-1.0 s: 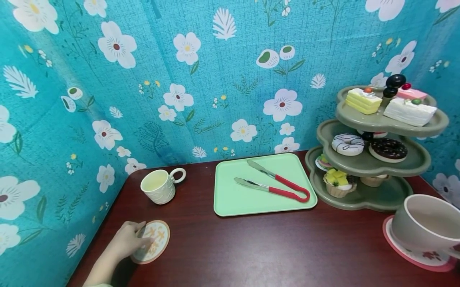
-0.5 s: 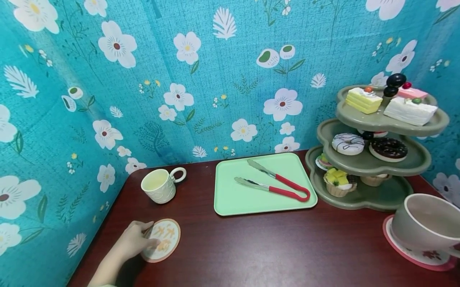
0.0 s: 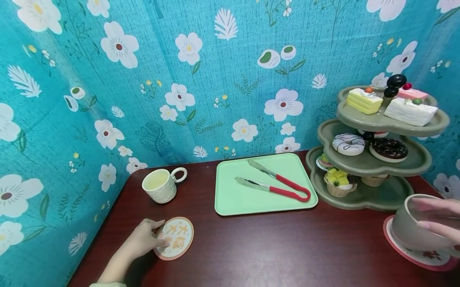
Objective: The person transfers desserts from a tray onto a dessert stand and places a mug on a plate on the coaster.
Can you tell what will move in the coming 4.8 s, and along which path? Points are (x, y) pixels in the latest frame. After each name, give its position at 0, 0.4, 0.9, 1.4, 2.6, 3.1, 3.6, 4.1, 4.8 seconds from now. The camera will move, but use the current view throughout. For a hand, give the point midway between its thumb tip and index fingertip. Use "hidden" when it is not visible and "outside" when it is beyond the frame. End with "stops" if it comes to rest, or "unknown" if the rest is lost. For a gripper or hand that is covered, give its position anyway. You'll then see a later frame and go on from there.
round orange-rimmed coaster: (174, 238) (184, 237) (195, 236) (205, 237) (225, 240) (234, 242) (245, 246) (263, 246) (273, 244)
left hand: (170, 233) (178, 233) (189, 235) (197, 239) (216, 239) (226, 241) (236, 244) (253, 244) (264, 244)

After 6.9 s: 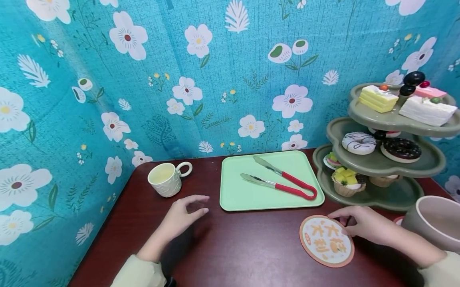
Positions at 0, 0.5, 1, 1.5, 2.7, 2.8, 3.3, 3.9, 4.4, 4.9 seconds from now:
round orange-rimmed coaster: (327, 241) (334, 240) (338, 239) (341, 239) (348, 237) stops
cream mug with ring handle: (165, 180) (165, 180) (165, 180) (165, 180) (166, 180) (165, 181) (167, 183) (173, 183) (186, 187) (197, 192)
left hand: (212, 204) (185, 198) (158, 195) (157, 182) (165, 176) (166, 176) (167, 178) (174, 178) (188, 183) (200, 188)
right hand: (341, 225) (349, 225) (354, 225) (357, 224) (364, 220) (364, 221) (360, 219) (348, 209) (336, 204) (324, 203)

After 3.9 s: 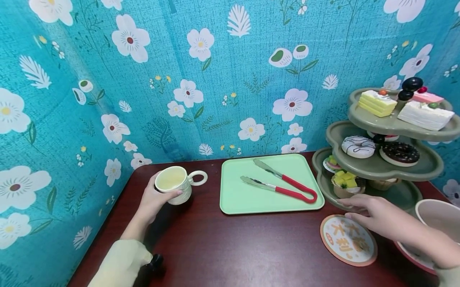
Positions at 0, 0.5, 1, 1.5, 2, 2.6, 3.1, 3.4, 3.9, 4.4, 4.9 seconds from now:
cream mug with ring handle: (174, 186) (187, 189) (199, 195) (215, 204) (233, 208) (251, 212) (264, 212) (269, 215) (271, 215) (275, 216) (283, 216)
left hand: (174, 181) (188, 185) (201, 190) (219, 199) (236, 204) (255, 208) (269, 211) (273, 213) (275, 213) (273, 208) (250, 196)
right hand: (348, 211) (336, 207) (325, 206) (321, 208) (314, 208) (302, 213) (298, 220) (299, 224) (302, 224) (306, 221) (316, 220)

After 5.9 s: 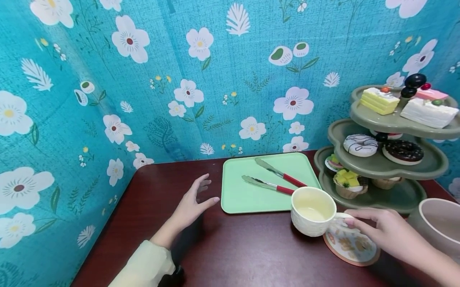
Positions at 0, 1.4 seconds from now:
cream mug with ring handle: (313, 211) (347, 222)
left hand: (217, 186) (205, 183)
right hand: (349, 221) (388, 235)

